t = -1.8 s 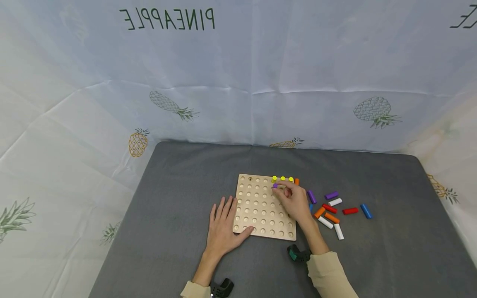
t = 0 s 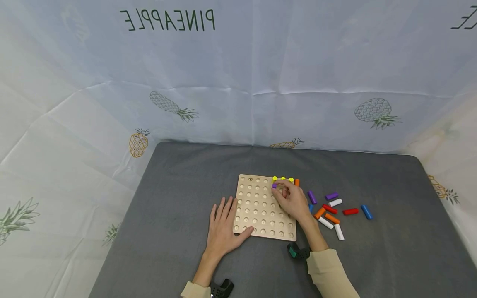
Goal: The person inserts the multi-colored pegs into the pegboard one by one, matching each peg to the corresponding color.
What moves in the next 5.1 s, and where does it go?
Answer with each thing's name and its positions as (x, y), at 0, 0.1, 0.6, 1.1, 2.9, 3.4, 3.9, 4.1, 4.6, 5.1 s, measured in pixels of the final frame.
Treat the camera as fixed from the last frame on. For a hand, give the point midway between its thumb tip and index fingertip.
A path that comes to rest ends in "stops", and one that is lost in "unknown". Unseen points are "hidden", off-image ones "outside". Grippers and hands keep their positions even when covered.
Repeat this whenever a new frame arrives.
purple peg: (312, 198) (312, 198) (312, 198) hidden (313, 197) (313, 197) (310, 192) (308, 188) (297, 186) (286, 186)
right hand: (273, 189) (273, 189) (277, 187) (291, 187) (311, 194) (311, 194) (309, 191) (307, 188) (296, 188) (286, 188)

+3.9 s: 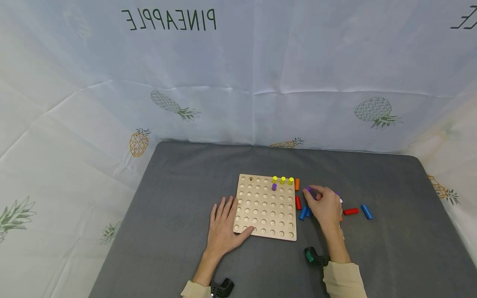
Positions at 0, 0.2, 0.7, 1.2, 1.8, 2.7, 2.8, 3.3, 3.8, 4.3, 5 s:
purple peg: (311, 192) (308, 188) (297, 185) (287, 186) (283, 186) stops
right hand: (309, 190) (307, 188) (297, 187) (286, 188) (283, 187) (282, 189) (282, 189) (282, 188) (283, 188) (296, 183) (325, 184)

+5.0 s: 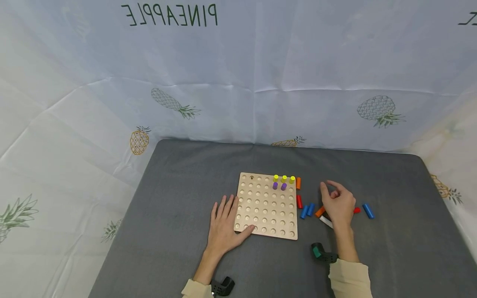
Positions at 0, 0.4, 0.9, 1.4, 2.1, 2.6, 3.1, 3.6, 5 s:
purple peg: (334, 195) (334, 195) (334, 195) (333, 194) (328, 194) (326, 194) (323, 195) (317, 189) (297, 186)
right hand: (326, 184) (336, 188) (342, 192) (335, 191) (329, 193) (328, 195) (323, 194) (318, 191) (296, 189)

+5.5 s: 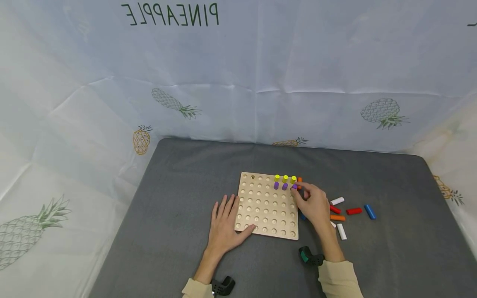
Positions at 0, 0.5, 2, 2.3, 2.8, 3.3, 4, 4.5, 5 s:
right hand: (295, 189) (294, 189) (294, 190) (295, 190) (300, 196) stops

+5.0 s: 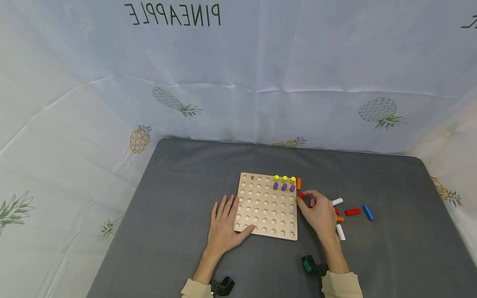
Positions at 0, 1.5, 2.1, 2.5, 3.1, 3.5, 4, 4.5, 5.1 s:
red peg: (302, 196) (290, 190) (279, 192) (276, 193) stops
right hand: (302, 199) (290, 194) (279, 195) (277, 195) (275, 198) (275, 197) (275, 197) (275, 197) (284, 195)

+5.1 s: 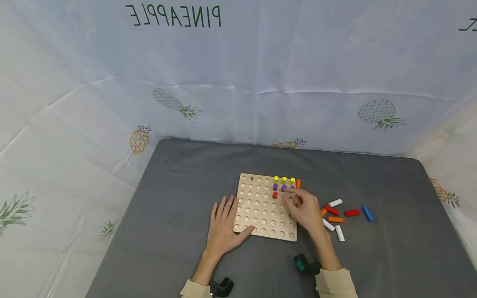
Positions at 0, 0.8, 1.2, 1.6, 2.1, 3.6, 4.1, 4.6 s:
right hand: (284, 196) (313, 200) (324, 203) (328, 207) (330, 211) (327, 209) stops

